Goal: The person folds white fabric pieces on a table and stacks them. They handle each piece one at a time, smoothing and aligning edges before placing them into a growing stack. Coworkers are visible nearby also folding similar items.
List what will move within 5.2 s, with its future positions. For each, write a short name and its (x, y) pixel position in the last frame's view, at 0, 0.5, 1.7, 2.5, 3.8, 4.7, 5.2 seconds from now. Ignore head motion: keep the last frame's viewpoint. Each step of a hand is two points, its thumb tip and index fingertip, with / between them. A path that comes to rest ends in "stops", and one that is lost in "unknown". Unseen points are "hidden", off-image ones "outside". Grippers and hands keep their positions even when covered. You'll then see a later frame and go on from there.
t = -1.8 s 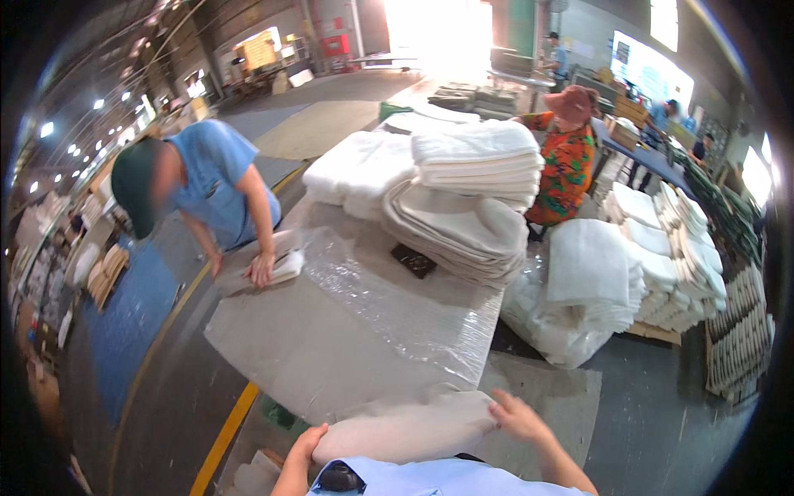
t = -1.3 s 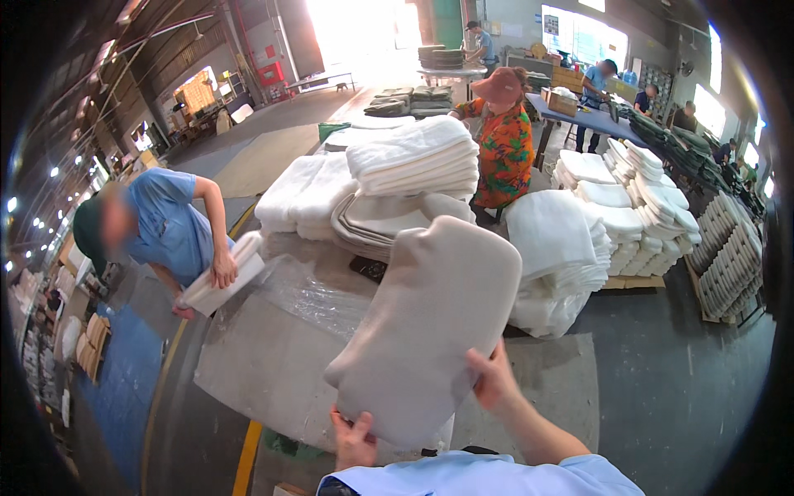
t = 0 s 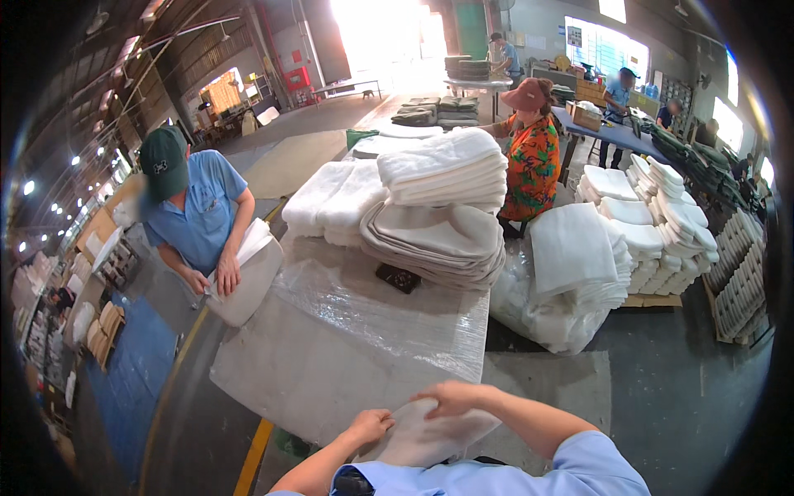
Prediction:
left hand: (398, 421)/(393, 419) (390, 418)/(386, 419) (380, 431)/(371, 439) (374, 423)/(365, 422) (401, 442)/(399, 432) (411, 419)/(398, 425) (401, 409)/(392, 418)
right hand: (427, 419)/(407, 399) (416, 400)/(419, 401) (440, 396)/(443, 395) (430, 392)/(434, 387) (446, 393)/(443, 386) (435, 394)/(440, 392) (430, 386)/(434, 388)

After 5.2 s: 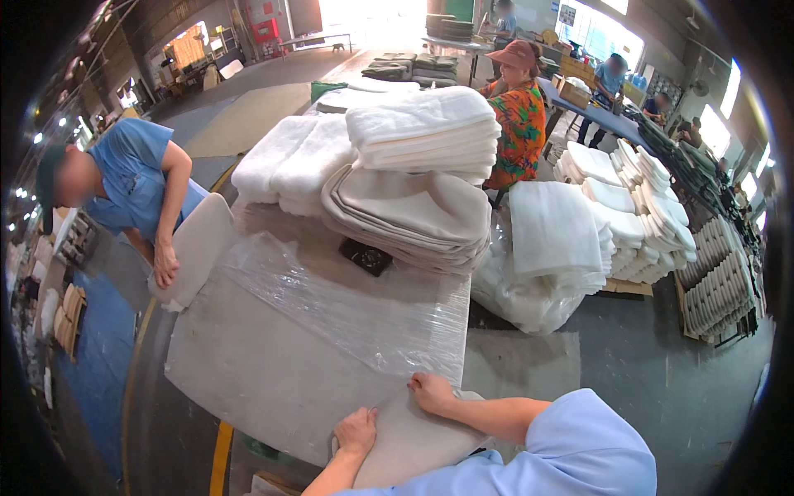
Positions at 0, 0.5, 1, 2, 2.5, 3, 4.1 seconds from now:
left hand: (377, 410)/(368, 418) (376, 411)/(364, 416) (360, 424)/(351, 431) (390, 407)/(382, 415) (364, 434)/(354, 436) (373, 424)/(362, 411) (380, 418)/(369, 420)
right hand: (408, 383)/(411, 383) (403, 403)/(409, 397) (391, 400)/(394, 398) (418, 388)/(421, 388) (415, 389)/(420, 388) (416, 385)/(420, 383) (404, 404)/(408, 400)

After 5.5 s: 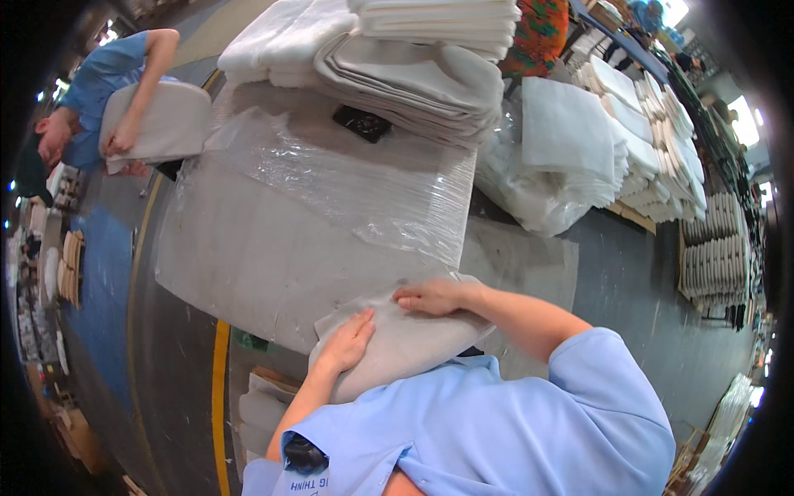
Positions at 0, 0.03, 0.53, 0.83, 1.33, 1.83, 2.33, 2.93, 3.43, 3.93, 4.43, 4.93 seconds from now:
light grey fabric-covered cushion panel: (399, 340) (400, 338) (408, 325) (400, 327) (384, 323) (387, 323) (385, 322) (387, 242) (397, 318) (412, 326) (404, 334) (401, 334)
left hand: (372, 327)/(372, 313) (371, 325)/(371, 312) (361, 322)/(360, 308) (304, 358)/(312, 346) (272, 342)/(290, 330) (278, 344)/(294, 333) (267, 337)/(285, 323) (341, 215)/(350, 216) (376, 289)/(375, 303) (391, 296)/(382, 285) (379, 298)/(371, 297) (362, 287)/(351, 295)
right hand: (399, 302)/(396, 296) (399, 296)/(397, 294) (443, 239)/(431, 246) (472, 272)/(461, 268) (410, 345)/(391, 303) (397, 358)/(369, 325) (394, 350)/(372, 316) (396, 291)/(417, 241) (501, 265)/(487, 247) (492, 287)/(491, 280) (410, 276)/(413, 272) (404, 268)/(412, 265)

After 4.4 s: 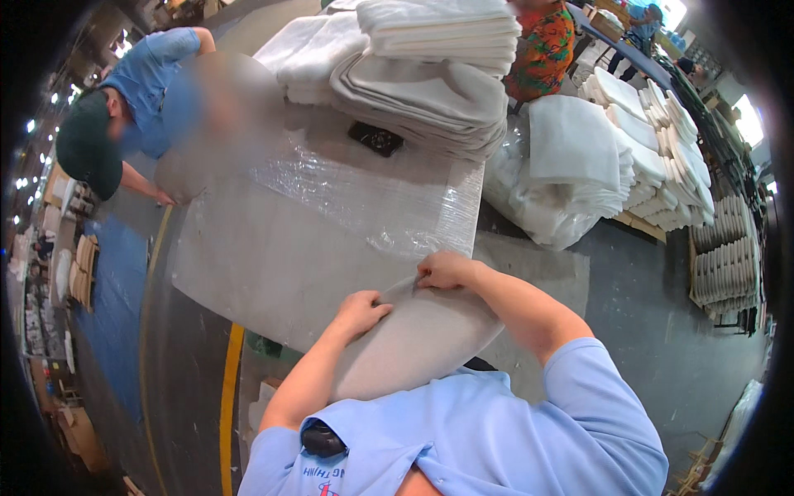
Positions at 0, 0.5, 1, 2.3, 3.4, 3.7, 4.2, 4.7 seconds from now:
light grey fabric-covered cushion panel: (416, 341) (412, 340) (405, 335) (397, 314) (411, 277) (423, 276) stops
left hand: (392, 306)/(384, 305) (375, 295)/(365, 303) (345, 363)/(352, 349) (298, 332)/(281, 310) (411, 291)/(394, 246) (432, 200)/(425, 168) (445, 180)/(446, 176) (429, 192)/(431, 187)
right hand: (421, 285)/(424, 282) (416, 277)/(424, 275) (454, 323)/(449, 304) (477, 248)/(476, 235) (422, 203)/(436, 170) (450, 186)/(445, 180) (450, 180)/(450, 194) (430, 214)/(439, 222)

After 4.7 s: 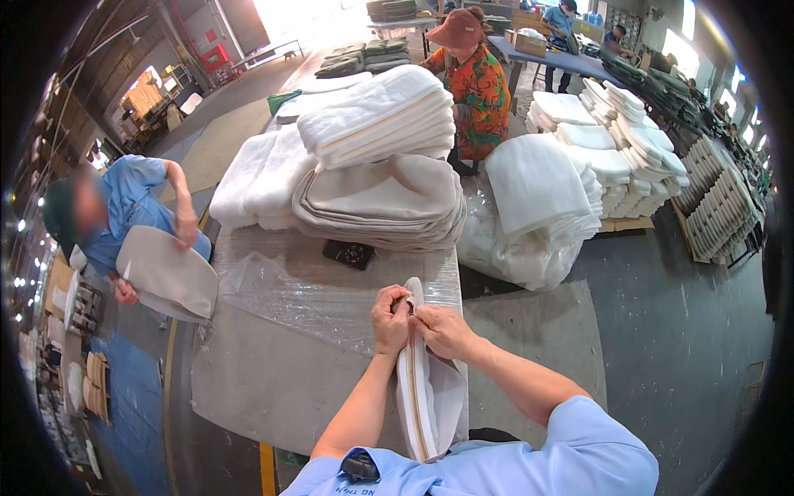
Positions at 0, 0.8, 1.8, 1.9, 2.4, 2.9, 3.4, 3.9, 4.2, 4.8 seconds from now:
light grey fabric-covered cushion panel: (422, 374) (411, 369) (387, 365) (388, 362) (389, 346) (393, 354) (373, 395) (366, 421) (390, 404) (423, 398)
left hand: (407, 298)/(407, 293) (364, 304)/(377, 298) (413, 395)/(343, 338) (411, 391)/(347, 339) (413, 377)/(348, 326) (415, 362)/(343, 292) (361, 452)/(303, 384) (323, 487)/(293, 456) (347, 470)/(317, 445) (382, 444)/(361, 419)
right hand: (411, 321)/(423, 324) (402, 273)/(395, 275) (363, 297)/(356, 262) (348, 292)/(349, 281) (363, 246)/(360, 272) (384, 238)/(362, 279) (428, 315)/(417, 320) (445, 335)/(438, 348) (475, 302)/(469, 317) (487, 326)/(468, 339)

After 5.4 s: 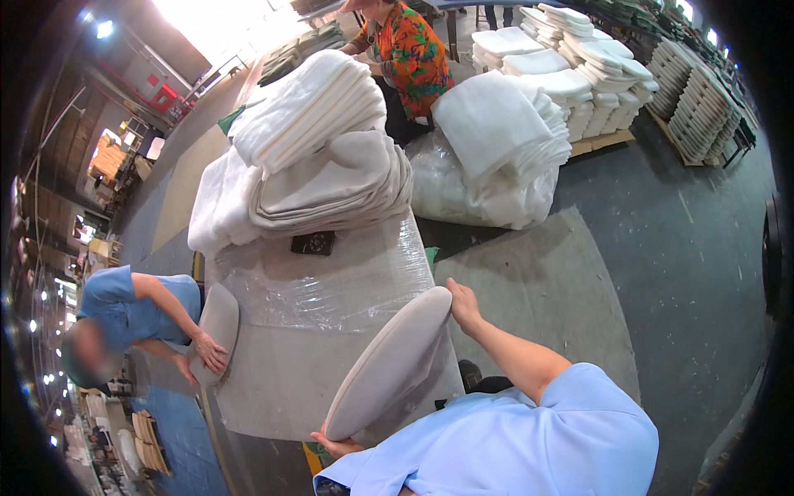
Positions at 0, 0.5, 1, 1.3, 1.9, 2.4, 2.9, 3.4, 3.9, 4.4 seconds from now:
light grey fabric-covered cushion panel: (391, 366) (382, 366) (387, 332) (384, 330) (399, 322) (401, 318) (398, 328) stops
left hand: (304, 433)/(321, 413) (330, 420)/(342, 413) (389, 402)/(408, 401) (406, 394)/(424, 394) (378, 326)/(364, 307) (336, 259)/(344, 254) (347, 181)/(377, 184) (351, 219)/(376, 222) (342, 225)/(364, 225) (340, 227)/(368, 228)
right hand: (447, 277)/(439, 294) (408, 249)/(380, 279) (362, 225)/(351, 226) (360, 256)/(344, 235) (355, 238)/(347, 237) (354, 246)/(348, 247) (361, 257)/(359, 260) (365, 259)/(360, 260) (365, 234)/(351, 228) (363, 252)/(356, 247)

